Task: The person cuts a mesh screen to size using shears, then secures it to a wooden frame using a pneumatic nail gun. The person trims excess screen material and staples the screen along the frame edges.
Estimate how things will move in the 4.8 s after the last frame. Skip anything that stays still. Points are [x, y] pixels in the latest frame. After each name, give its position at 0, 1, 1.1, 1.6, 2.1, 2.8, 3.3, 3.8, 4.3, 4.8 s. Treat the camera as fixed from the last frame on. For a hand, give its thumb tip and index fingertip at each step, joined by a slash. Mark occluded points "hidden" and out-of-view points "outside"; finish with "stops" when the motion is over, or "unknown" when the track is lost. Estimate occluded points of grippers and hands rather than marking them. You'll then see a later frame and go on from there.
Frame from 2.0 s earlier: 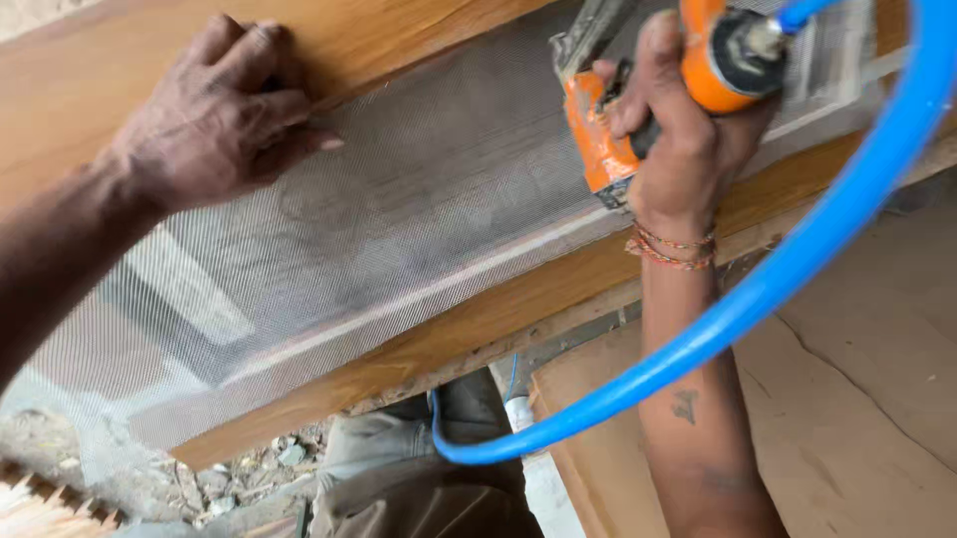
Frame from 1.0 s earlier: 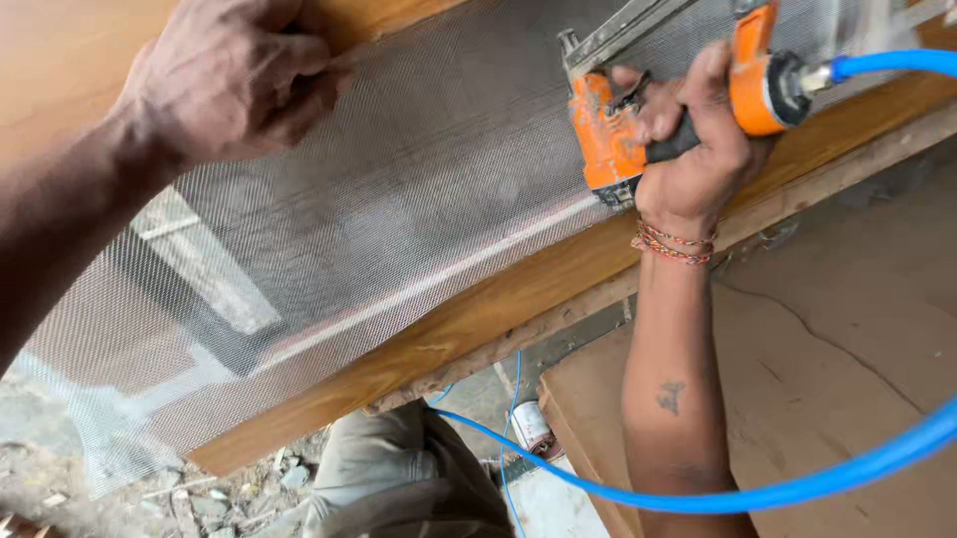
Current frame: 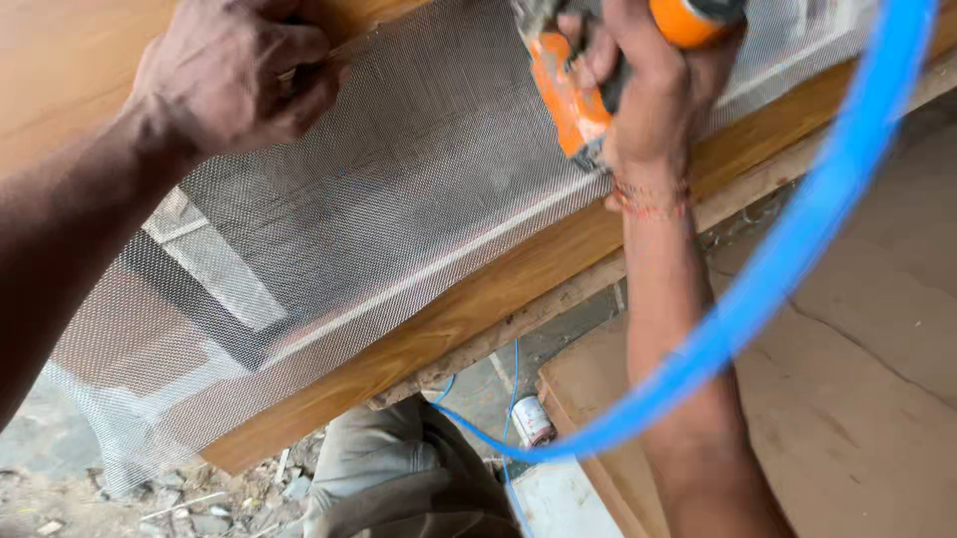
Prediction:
orange pneumatic staple gun with blue hose: [606, 52] [568, 55] [564, 56] [463, 60] [494, 89] [473, 74] [367, 121] [328, 114] [316, 142] [280, 106]
left hand: [337, 76]/[322, 67] [343, 87]/[324, 73] [327, 94]/[300, 83] [275, 113]/[262, 105] [289, 119]/[270, 94] [288, 113]/[242, 104] [214, 175]/[197, 154] [202, 167]/[175, 153] [140, 200]/[118, 198] [140, 197]/[133, 193]

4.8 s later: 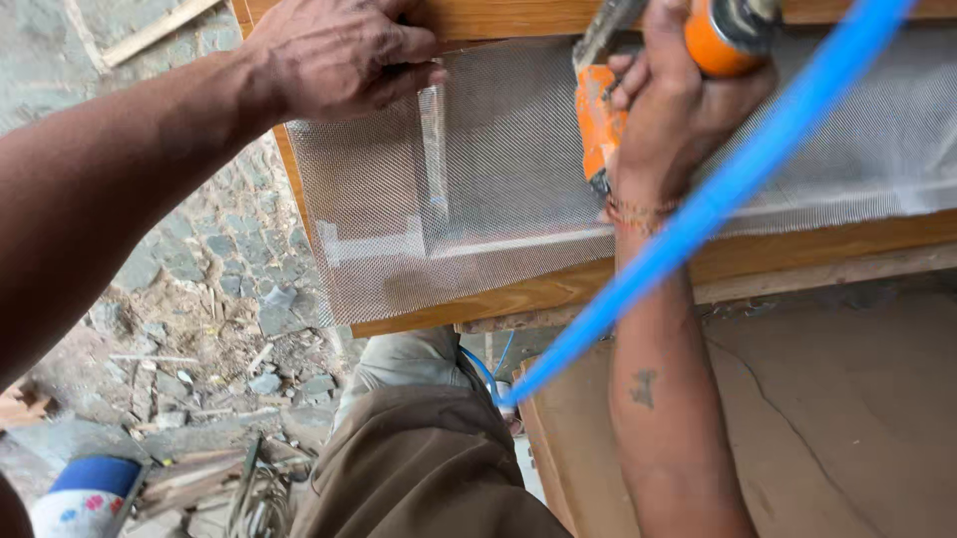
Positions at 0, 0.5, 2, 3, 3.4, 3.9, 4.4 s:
orange pneumatic staple gun with blue hose: [643, 75] [673, 172] [619, 177] [612, 129] [589, 131] [586, 93] [564, 138]
right hand: outside/[662, 26] [722, 139]/[725, 134] [603, 209]/[593, 216] [589, 161]/[594, 159] [579, 160]/[580, 163] [571, 136]/[585, 121] [547, 174]/[546, 180]

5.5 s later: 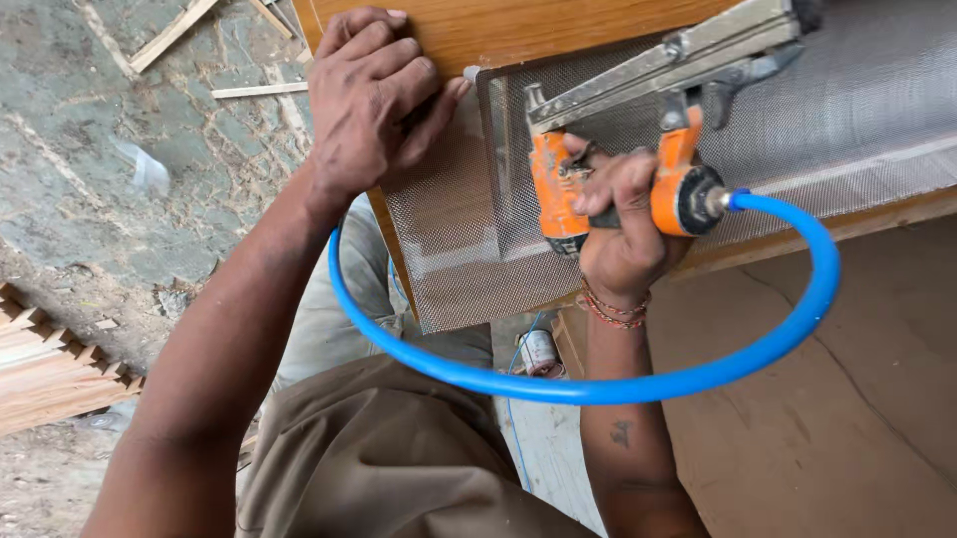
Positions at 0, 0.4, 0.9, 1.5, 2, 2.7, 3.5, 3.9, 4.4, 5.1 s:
orange pneumatic staple gun with blue hose: [636, 142] [601, 121] [576, 107] [521, 171] [497, 157] [764, 349] [827, 423] [891, 451] [917, 396] outside
left hand: [448, 91]/[418, 100] [450, 84]/[426, 96] [450, 90]/[426, 97] [420, 86]/[414, 86] [387, 99]/[388, 67] [145, 80]/[230, 92] [613, 460]/[577, 415] [788, 509]/[829, 450] [944, 407]/[956, 357] outside
right hand: [636, 178]/[619, 199] [601, 148]/[602, 152] [566, 120]/[570, 135] [541, 254]/[544, 204] [513, 247]/[498, 202] [723, 384]/[728, 374] [827, 421]/[827, 420] [868, 458]/[867, 441] outside outside

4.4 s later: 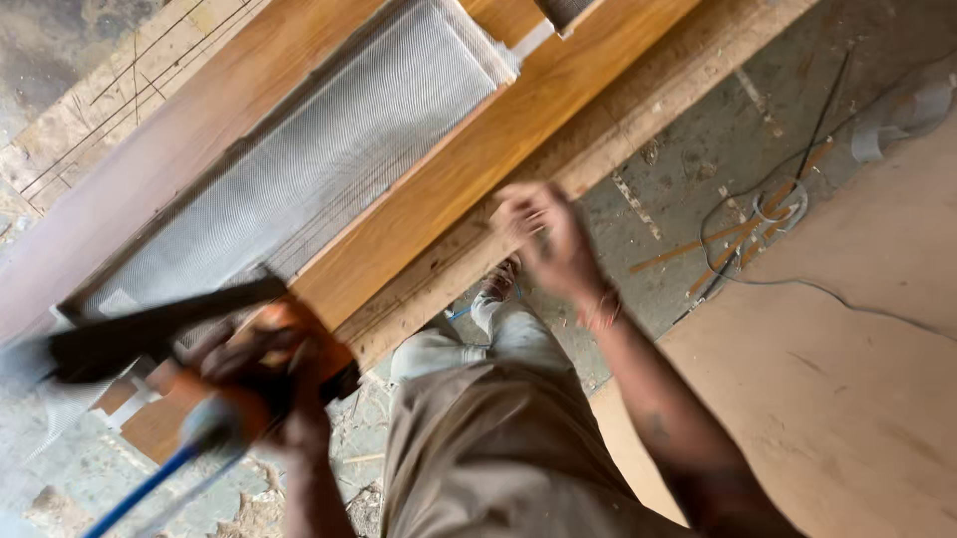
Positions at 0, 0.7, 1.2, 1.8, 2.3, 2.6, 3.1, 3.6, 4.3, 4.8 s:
orange pneumatic staple gun with blue hose: [232, 366] [293, 88] outside outside outside outside outside outside outside outside
left hand: [186, 368]/[211, 328] [339, 111]/[309, 86] [401, 48]/outside [400, 33]/outside [405, 15]/outside [410, 22]/outside [420, 22]/outside [435, 3]/outside outside [432, 8]/outside
right hand: [498, 224]/[503, 197] [496, 89]/[514, 109] [494, 97]/[513, 119] [492, 100]/[513, 124] [492, 102]/[513, 125] [492, 102]/[513, 124] [491, 105]/[513, 125] [491, 107]/[513, 126] [497, 104]/[510, 113] [496, 110]/[518, 128]

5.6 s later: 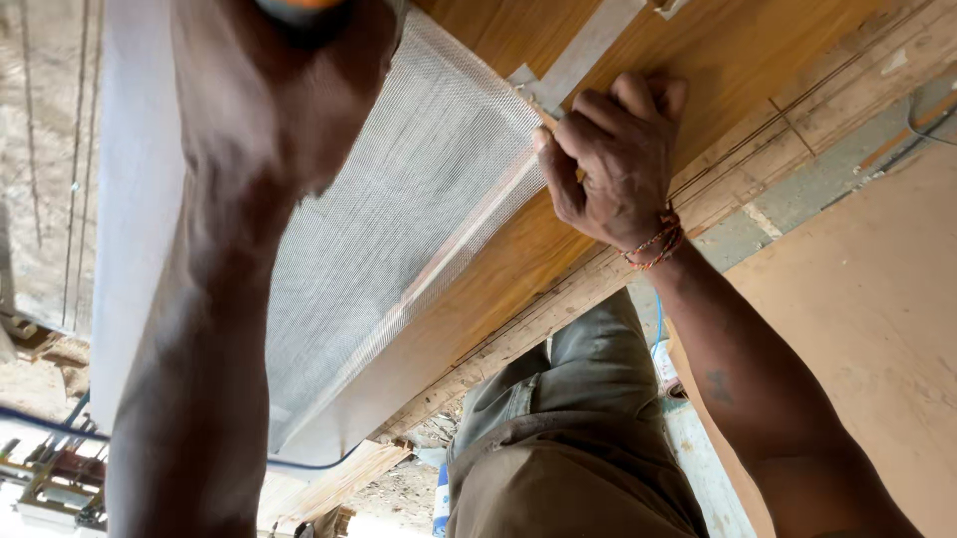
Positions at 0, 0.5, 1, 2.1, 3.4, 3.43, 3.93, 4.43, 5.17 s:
orange pneumatic staple gun with blue hose: [307, 12] [322, 60] [341, 65] [233, 155] [476, 106] [467, 100] [360, 176] [414, 146] [551, 110]
left hand: [351, 18]/outside [377, 91]/[399, 70] [387, 97]/[427, 56] [318, 170]/[300, 117] [490, 151]/[499, 123] [491, 144]/[502, 115] [428, 190]/[431, 155] [459, 181]/[479, 139] [577, 113]/[554, 54]
right hand: [541, 128]/[564, 141] [540, 120]/[570, 143] [537, 127]/[562, 144] [545, 135]/[547, 116] [552, 141]/[573, 160] [552, 142]/[575, 159] [553, 136]/[567, 146] [559, 139]/[568, 143] [544, 149]/[564, 126]

